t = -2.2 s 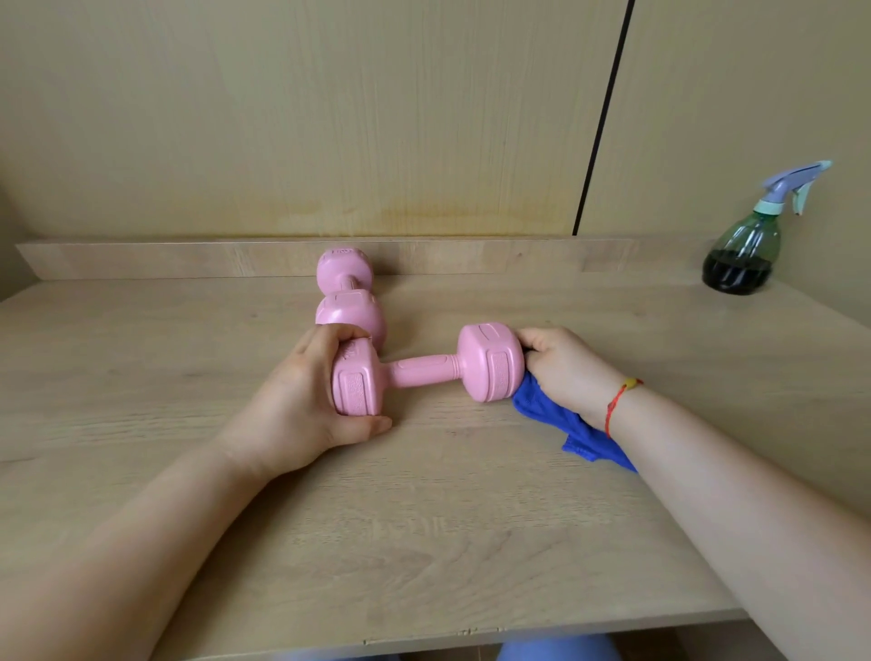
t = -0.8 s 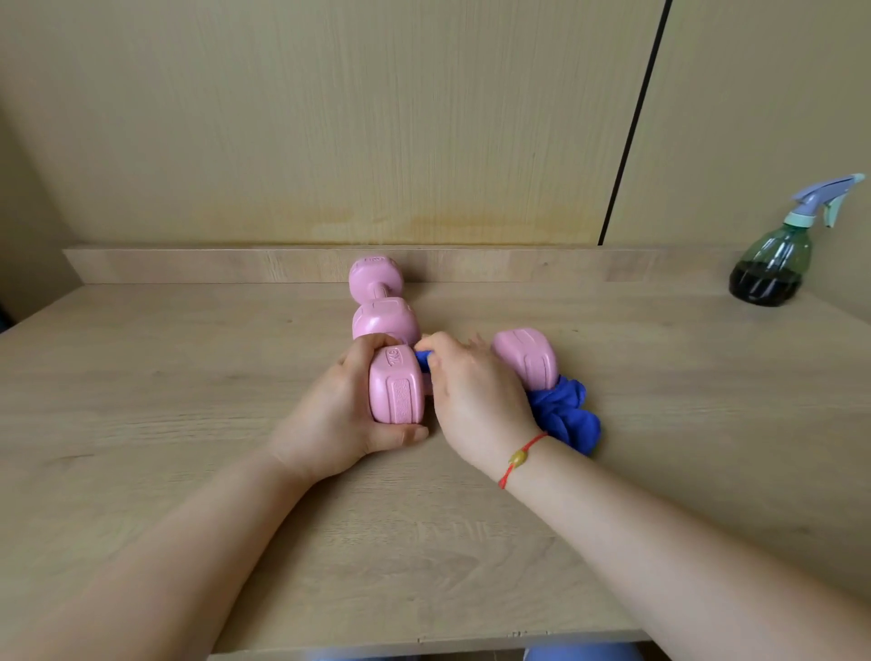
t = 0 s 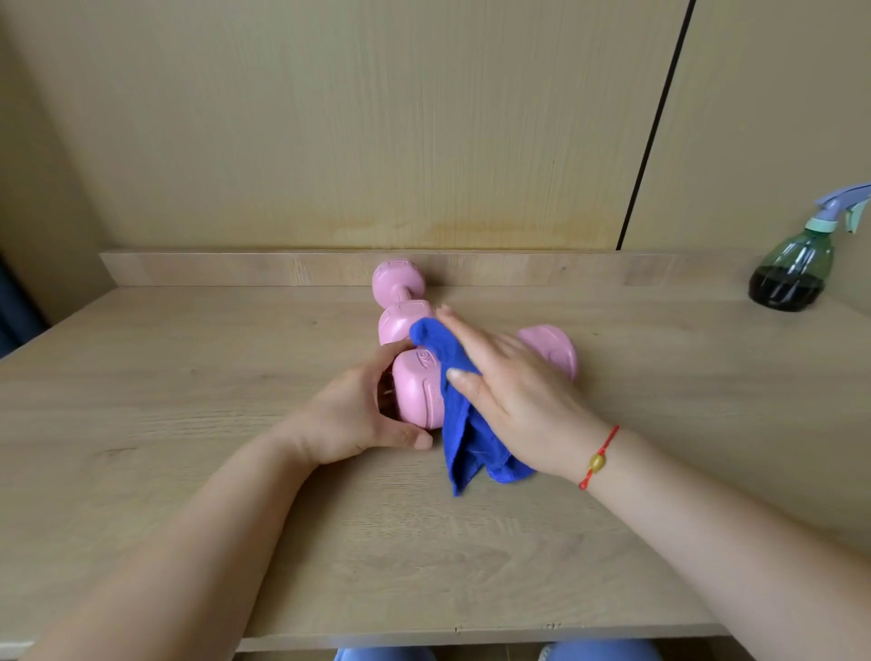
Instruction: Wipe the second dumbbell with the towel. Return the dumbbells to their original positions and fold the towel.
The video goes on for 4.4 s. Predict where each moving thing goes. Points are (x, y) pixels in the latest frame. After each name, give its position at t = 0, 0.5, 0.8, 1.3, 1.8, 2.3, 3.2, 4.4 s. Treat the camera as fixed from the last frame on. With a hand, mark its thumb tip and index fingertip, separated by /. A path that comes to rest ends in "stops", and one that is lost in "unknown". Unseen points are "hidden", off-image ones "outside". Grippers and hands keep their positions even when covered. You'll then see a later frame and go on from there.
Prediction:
pink dumbbell: (486, 372) (487, 377) (489, 378) (491, 381) (484, 376) (483, 377) (507, 395) (484, 323)
blue towel: (465, 416) (435, 406) (441, 416) (444, 406) (495, 435) (662, 449) (686, 436) (686, 436)
left hand: (428, 447)/(428, 352) (374, 418)/(424, 372) (375, 412)/(420, 370) (349, 386)/(388, 357) (386, 353)/(407, 361) (397, 351)/(405, 383) (483, 392)/(470, 408) (431, 356)/(401, 303)
right hand: (450, 369)/(435, 311) (396, 349)/(428, 351) (392, 378)/(402, 354) (347, 435)/(389, 420) (432, 429)/(507, 430) (590, 367)/(625, 393) (476, 522)/(539, 382) (489, 370)/(481, 327)

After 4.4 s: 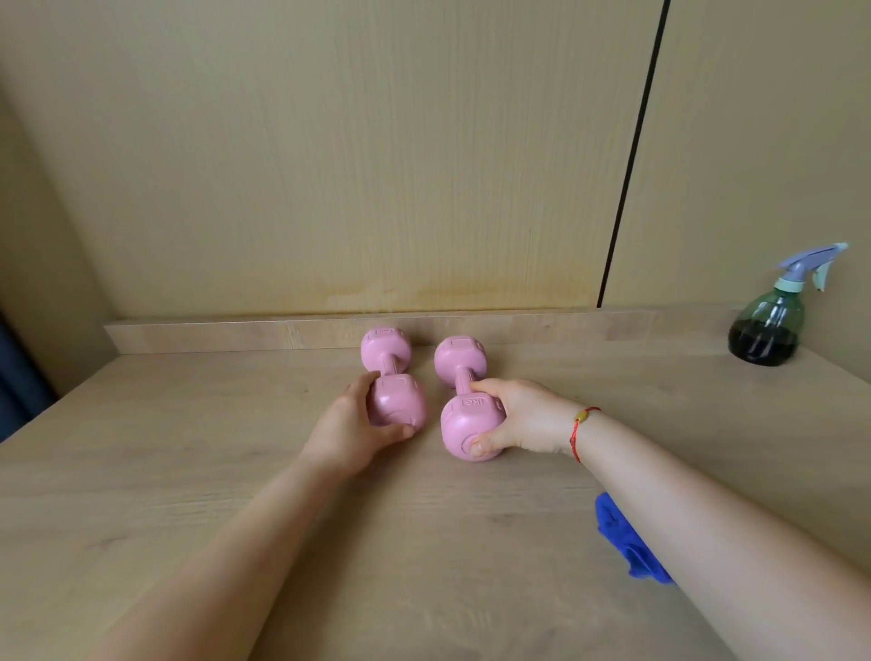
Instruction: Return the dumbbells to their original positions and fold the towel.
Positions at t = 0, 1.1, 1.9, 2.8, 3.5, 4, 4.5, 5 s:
pink dumbbell: (465, 393) (365, 362) (359, 360) (373, 367) stops
pink dumbbell: (392, 373) (313, 364) (311, 363) (320, 372) stops
blue towel: (631, 540) (631, 540) (631, 540) (664, 541) (535, 395) (595, 383) (499, 458) (527, 511)
left hand: (412, 431)/(385, 375) (315, 419)/(309, 371) (327, 424)/(274, 359) (513, 496)/(501, 434) (483, 437)/(482, 409) (460, 423)/(463, 390) (450, 407)/(460, 395) (502, 472)/(510, 466)
right hand: (467, 446)/(461, 400) (354, 406)/(363, 361) (344, 406)/(376, 341) (646, 555)/(608, 523) (531, 393)/(520, 383) (604, 384)/(589, 370) (508, 463)/(479, 436) (566, 513)/(538, 478)

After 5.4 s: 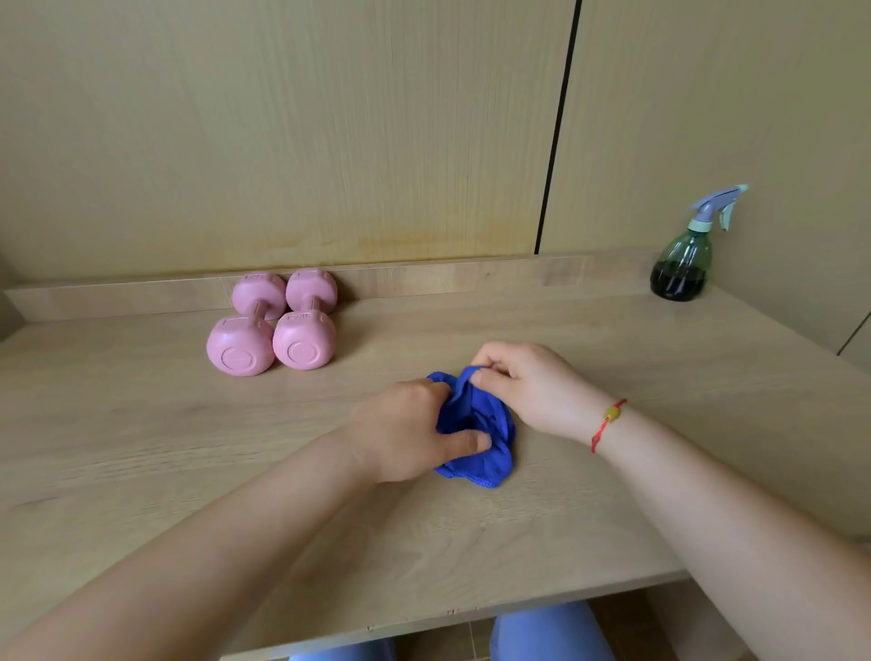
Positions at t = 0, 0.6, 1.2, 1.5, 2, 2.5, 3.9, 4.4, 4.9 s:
blue towel: (472, 428) (482, 386) (444, 302) (446, 287) (471, 305) (481, 405) (476, 396) (482, 393) (482, 389)
left hand: (478, 431)/(440, 427) (436, 260)/(450, 275) (348, 131)/(365, 148) (331, 148)/(332, 163) (350, 269)/(349, 289) (367, 377)/(354, 401) (378, 341)/(378, 326) (478, 390)/(471, 364) (484, 408)/(465, 365)
right hand: (472, 371)/(474, 383) (501, 303)/(498, 313) (558, 245)/(535, 255) (551, 178)/(543, 173) (575, 269)/(568, 279) (586, 394)/(576, 401) (567, 358)/(573, 358) (555, 347)/(564, 352) (559, 380)/(552, 344)

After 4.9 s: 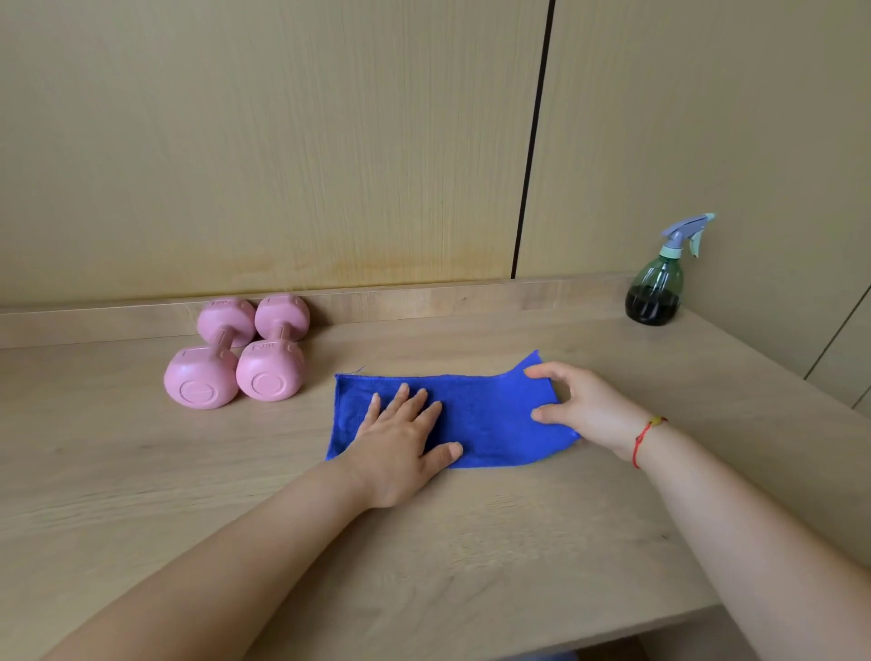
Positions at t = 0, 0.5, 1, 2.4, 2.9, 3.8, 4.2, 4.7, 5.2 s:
blue towel: (456, 420) (432, 421) (403, 421) (411, 411) (424, 395) (411, 389) (363, 303) (392, 304) (400, 324)
left hand: (456, 442)/(438, 395) (371, 438)/(355, 396) (328, 448)/(324, 379) (414, 472)/(397, 442) (377, 372)/(378, 351) (370, 395)/(349, 367) (358, 344)/(370, 354) (356, 320)/(364, 307) (360, 316)/(351, 309)
right hand: (534, 411)/(526, 373) (462, 383)/(468, 331) (391, 415)/(383, 394) (475, 414)/(465, 411) (482, 366)/(468, 373) (441, 356)/(446, 351) (381, 265)/(368, 250) (436, 300)/(417, 293) (433, 329)/(430, 300)

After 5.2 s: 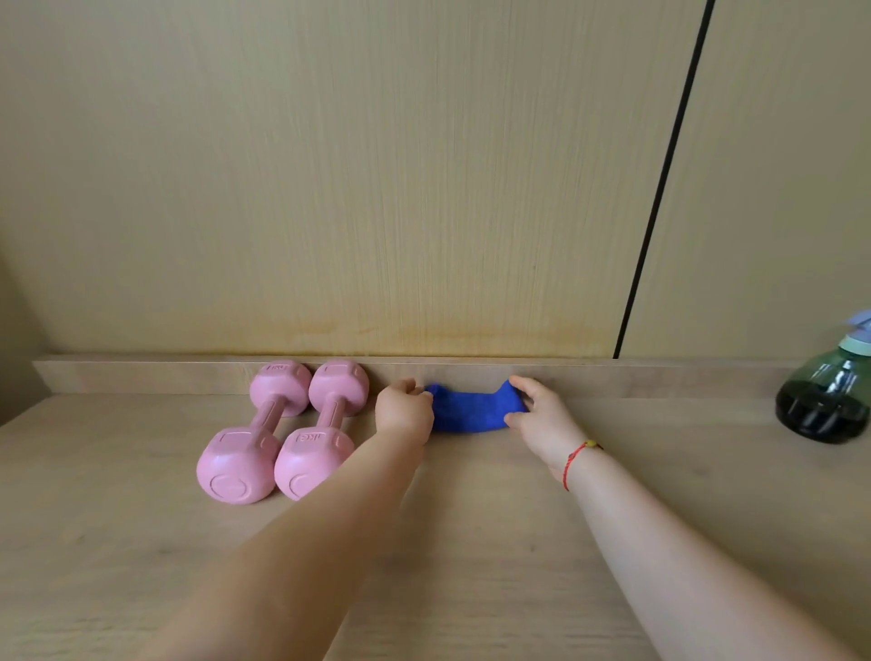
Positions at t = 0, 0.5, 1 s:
blue towel: (472, 409) (466, 420) (454, 502)
left hand: (425, 395)/(416, 382) (421, 428)/(427, 410) (404, 534)/(425, 513)
right hand: (512, 419)/(509, 379) (505, 437)/(495, 405) (456, 565)/(449, 523)

